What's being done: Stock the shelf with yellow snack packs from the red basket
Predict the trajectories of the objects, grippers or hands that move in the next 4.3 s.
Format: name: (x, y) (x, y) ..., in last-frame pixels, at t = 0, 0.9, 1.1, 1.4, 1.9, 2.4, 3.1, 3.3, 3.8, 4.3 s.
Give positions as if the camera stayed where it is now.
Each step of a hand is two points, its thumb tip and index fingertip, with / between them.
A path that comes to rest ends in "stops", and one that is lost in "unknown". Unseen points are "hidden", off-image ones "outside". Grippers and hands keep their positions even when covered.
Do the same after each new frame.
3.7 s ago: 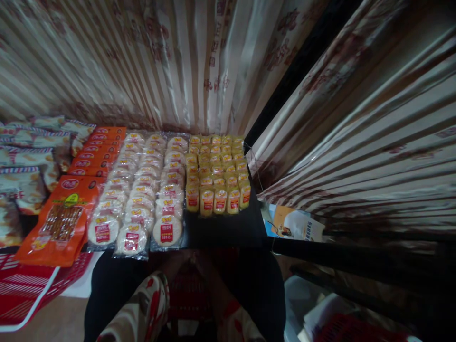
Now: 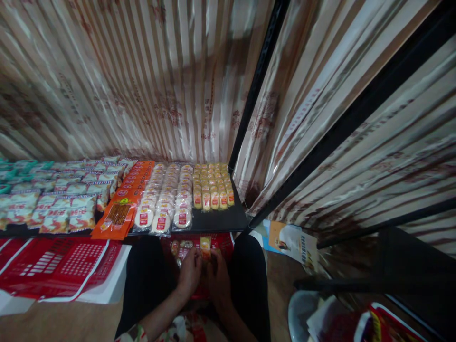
yellow snack pack: (205, 250) (202, 221) (201, 219) (201, 215) (199, 209) stops
left hand: (198, 255)/(202, 257) (196, 233)/(198, 226) (198, 230)/(199, 222) (197, 221)/(198, 217) (198, 216)/(197, 212) (200, 217)/(199, 212) (201, 216)/(200, 211) stops
right hand: (210, 263)/(210, 251) (206, 235)/(204, 223) (206, 230)/(204, 219) (205, 225)/(203, 215) (201, 219)/(201, 209) stops

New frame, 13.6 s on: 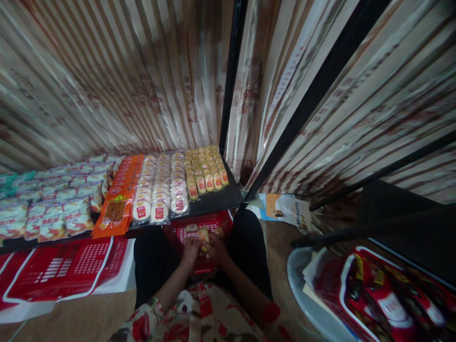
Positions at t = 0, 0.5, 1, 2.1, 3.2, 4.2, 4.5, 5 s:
yellow snack pack: (204, 241) (207, 239) (208, 234) (208, 215) (205, 195) (203, 191) stops
left hand: (202, 240)/(200, 243) (203, 241)/(201, 243) (205, 237)/(203, 239) (203, 222)/(206, 216) (204, 206)/(204, 200) (200, 204)/(202, 195) stops
right hand: (205, 243)/(203, 239) (210, 245)/(207, 236) (213, 240)/(211, 230) (213, 222)/(211, 213) (211, 202)/(208, 196) (208, 196)/(206, 192) (207, 196)/(209, 189) (204, 196)/(207, 189)

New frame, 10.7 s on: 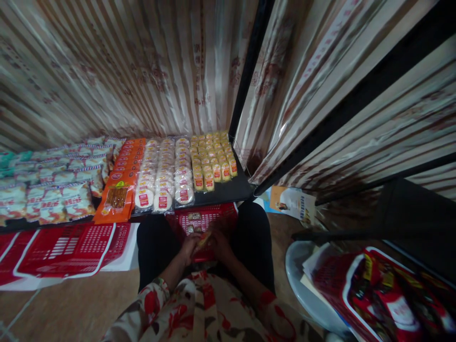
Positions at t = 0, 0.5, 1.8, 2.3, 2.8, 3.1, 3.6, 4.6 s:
yellow snack pack: (203, 242) (209, 239) (216, 236) (218, 232) (222, 225) (225, 219) (227, 203) (223, 187)
left hand: (200, 241)/(200, 235) (210, 241)/(203, 238) (213, 240)/(209, 237) (215, 237)/(211, 232) (217, 230)/(216, 226) (220, 225)/(221, 221) (221, 213)/(224, 205) (224, 200)/(221, 187)
right hand: (212, 241)/(206, 232) (212, 239)/(208, 232) (218, 238)/(219, 234) (221, 236)/(222, 231) (226, 229)/(225, 224) (229, 223)/(228, 218) (232, 207)/(230, 203) (228, 191)/(226, 185)

